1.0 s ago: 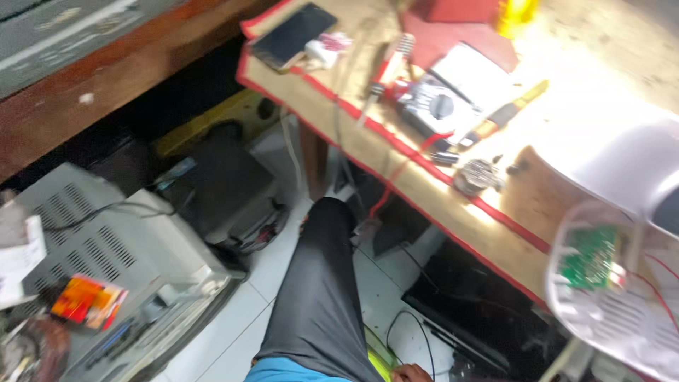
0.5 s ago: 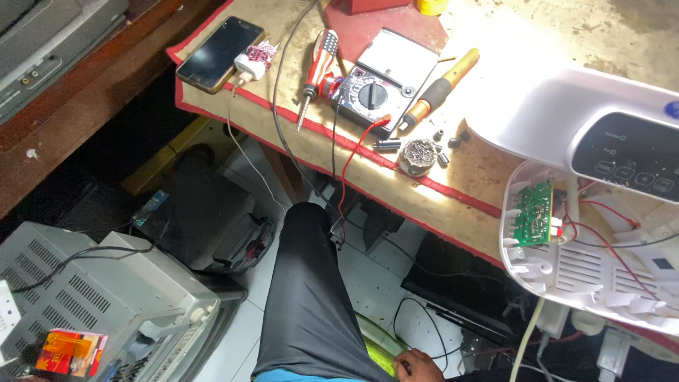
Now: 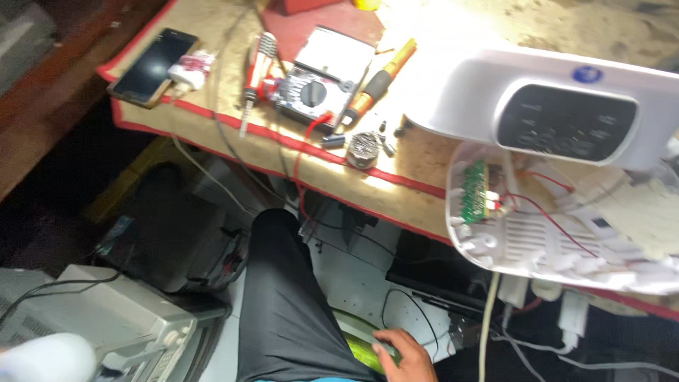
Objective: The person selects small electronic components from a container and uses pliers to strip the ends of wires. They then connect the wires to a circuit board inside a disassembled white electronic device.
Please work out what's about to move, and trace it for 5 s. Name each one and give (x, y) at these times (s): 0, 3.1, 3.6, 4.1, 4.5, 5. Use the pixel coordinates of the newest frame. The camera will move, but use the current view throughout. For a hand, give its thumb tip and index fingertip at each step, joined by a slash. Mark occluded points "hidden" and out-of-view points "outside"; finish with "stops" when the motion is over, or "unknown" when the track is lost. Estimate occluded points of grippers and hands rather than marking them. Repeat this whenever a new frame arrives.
small clear jar of screws: (363, 150) (223, 59) (225, 67) (244, 84) hidden hidden
white cup of small parts: (51, 360) hidden hidden (410, 329) (412, 325) (414, 320)
clear plastic packet with blue item: hidden hidden hidden (437, 343) (441, 331) (434, 359)
thin flat metal strip: hidden hidden hidden (391, 314) (390, 312) (416, 325)
small zip bag with red stripe: hidden hidden hidden (404, 339) (406, 334) (417, 343)
left hand: (93, 373)/(109, 330) (234, 89)/(230, 28) (231, 99)/(228, 39) unknown

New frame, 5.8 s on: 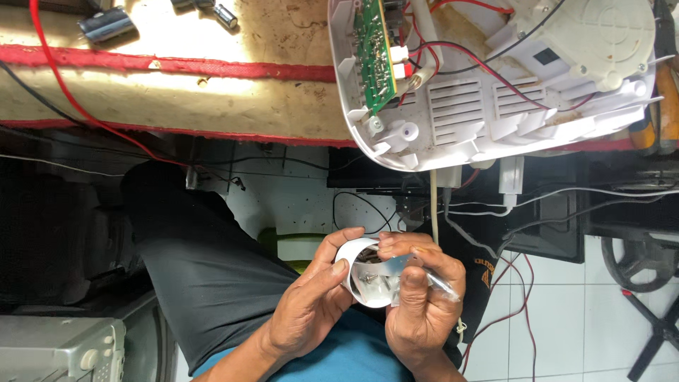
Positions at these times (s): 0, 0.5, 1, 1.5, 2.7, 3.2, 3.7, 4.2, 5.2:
white cup of small parts: (369, 273) (370, 272) (365, 278) (363, 275) (375, 272) (375, 277) (378, 281) (383, 286) (386, 289)
clear plastic packet with blue item: (439, 283) (464, 282) (504, 271) (475, 293) (408, 316) (406, 311) (434, 317) (455, 306) (500, 311)
thin flat metal strip: (386, 267) (409, 266) (469, 292) (442, 340) hidden hidden hidden hidden hidden
small zip bag with red stripe: (371, 288) (370, 287) (363, 288) (361, 286) (379, 287) (378, 289) (383, 299) (402, 290) (442, 292)
left hand: (345, 268)/(364, 238) (345, 267)/(363, 239) (336, 273)/(363, 243) (331, 278)/(357, 239) (354, 286)/(366, 245) (360, 293)/(368, 250) (358, 285)/(374, 252) (358, 281)/(378, 254) (359, 287)/(382, 256)
right hand: (414, 276)/(414, 261) (447, 273)/(447, 254) (489, 268)/(472, 255) (454, 306)/(446, 300) (371, 308)/(388, 279) (387, 301)/(388, 298) (403, 304)/(400, 299) (416, 294)/(417, 293) (452, 296)/(452, 295)

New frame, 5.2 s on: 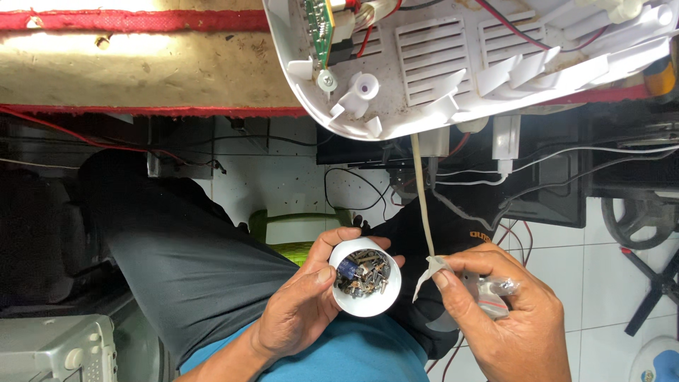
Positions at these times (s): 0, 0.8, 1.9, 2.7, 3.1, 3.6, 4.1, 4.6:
white cup of small parts: (365, 277) (364, 276) (299, 263) (176, 305) (215, 301) (260, 290) (296, 290) (322, 283)
clear plastic packet with blue item: (492, 293) (470, 300) (422, 260) (295, 297) (319, 326) (356, 320) (410, 305) (402, 290)
thin flat metal strip: hidden hidden (389, 324) (289, 355) (315, 355) (349, 356) (382, 356) (391, 332)
small zip bag with red stripe: (429, 275) (409, 283) (379, 282) (263, 333) (298, 360) hidden hidden hidden
left hand: (333, 278)/(361, 240) (332, 279)/(358, 239) (258, 267)/(293, 229) (131, 326)/(168, 269) (167, 317)/(207, 266) (216, 305)/(252, 256) (255, 305)/(287, 252) (293, 287)/(314, 250)
right hand: (440, 279)/(440, 278) (421, 289)/(419, 286) (390, 281)/(381, 270) (267, 325)/(274, 314) (299, 359)/(300, 349) (336, 355)/(348, 344) (370, 331)/(381, 323) (360, 295)/(357, 296)

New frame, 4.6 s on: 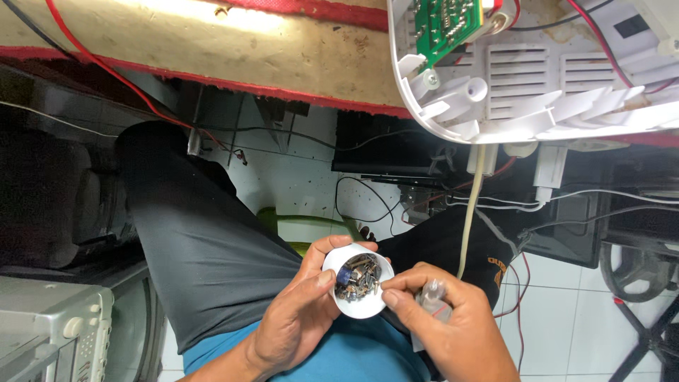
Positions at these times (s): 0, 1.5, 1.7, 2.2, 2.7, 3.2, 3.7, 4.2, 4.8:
white cup of small parts: (359, 281) (361, 282) (359, 283) (314, 259) (275, 258) (255, 259) (256, 256) (289, 264) (313, 278)
clear plastic packet with blue item: (432, 300) (435, 288) (434, 282) (484, 283) (237, 76) (261, 59) (355, 232) (431, 306) (405, 352)
thin flat metal strip: (417, 341) (416, 326) (414, 325) (418, 314) hidden hidden hidden hidden hidden
small metal-tab transistor: hidden (382, 276) (379, 274) (401, 235) (333, 122) outside stops
left hand: (332, 281)/(351, 248) (339, 271)/(362, 250) (332, 267)/(362, 253) (278, 250)/(312, 229) (236, 255)/(269, 232) (206, 259)/(246, 222) (204, 255)/(248, 218) (235, 258)/(282, 224) (264, 274)/(307, 243)
right hand: (388, 300)/(384, 300) (394, 284)/(390, 286) (391, 281)/(384, 285) (414, 255)/(410, 238) (242, 34)/(244, 6) (271, 59)/outside (311, 200)/(304, 178) (371, 271)/(373, 257) (357, 318)/(346, 296)

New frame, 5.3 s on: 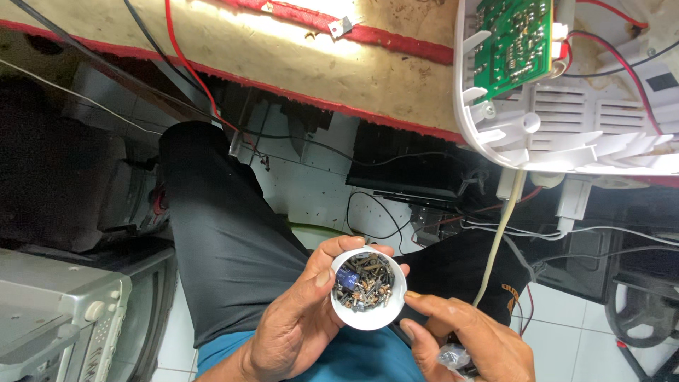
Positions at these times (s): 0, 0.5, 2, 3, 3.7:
white cup of small parts: (367, 289) (369, 285) (397, 297) stops
clear plastic packet with blue item: (453, 357) (451, 343) (492, 337) (422, 360) (450, 371)
left hand: (331, 281)/(365, 253) (330, 288)/(356, 254) (372, 334)/(377, 261) (381, 341)/(382, 264) (375, 339)/(378, 266)
right hand: (405, 321)/(408, 302) (398, 323)/(411, 291) (438, 308)/(440, 292) (418, 370)/(397, 292) (432, 356)/(406, 331)

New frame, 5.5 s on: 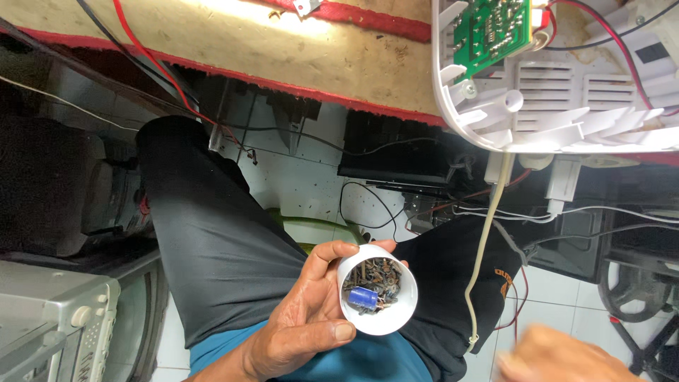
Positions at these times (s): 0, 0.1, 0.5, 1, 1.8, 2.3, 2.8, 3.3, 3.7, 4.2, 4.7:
white cup of small parts: (378, 290) (379, 290) (376, 285) (386, 283) (382, 287) (375, 286) (369, 286) (366, 279) (368, 277) (363, 277) (376, 282)
clear plastic packet with blue item: hidden (508, 371) hidden hidden (402, 316) (383, 301) (383, 298) (375, 291) (375, 291) (371, 292) (414, 298)
left hand: (349, 339)/(358, 257) (350, 338)/(358, 258) (348, 333)/(356, 253) (358, 328)/(366, 252) (371, 335)/(372, 267) (371, 328)/(372, 263) (367, 323)/(370, 260) (362, 314)/(369, 258) (363, 312)/(374, 256) (358, 313)/(368, 256) (357, 304)/(375, 252)

